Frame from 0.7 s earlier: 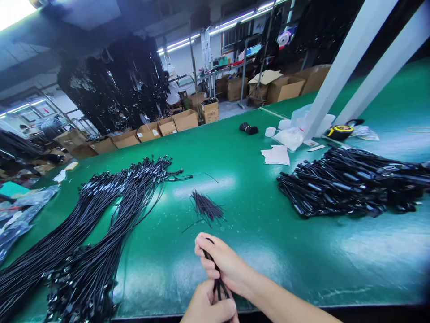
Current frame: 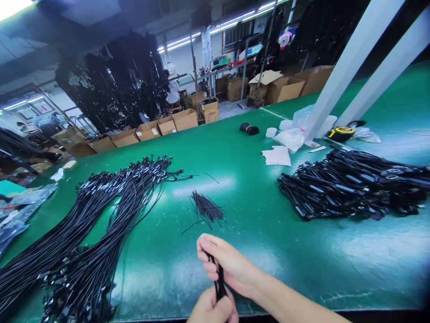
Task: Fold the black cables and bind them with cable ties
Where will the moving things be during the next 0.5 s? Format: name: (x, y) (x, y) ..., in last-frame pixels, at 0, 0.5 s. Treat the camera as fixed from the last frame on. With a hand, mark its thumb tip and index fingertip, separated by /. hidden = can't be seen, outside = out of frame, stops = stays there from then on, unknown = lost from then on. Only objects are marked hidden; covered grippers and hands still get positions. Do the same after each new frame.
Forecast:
left hand: (230, 299)/(230, 308) (234, 284)/(239, 291)

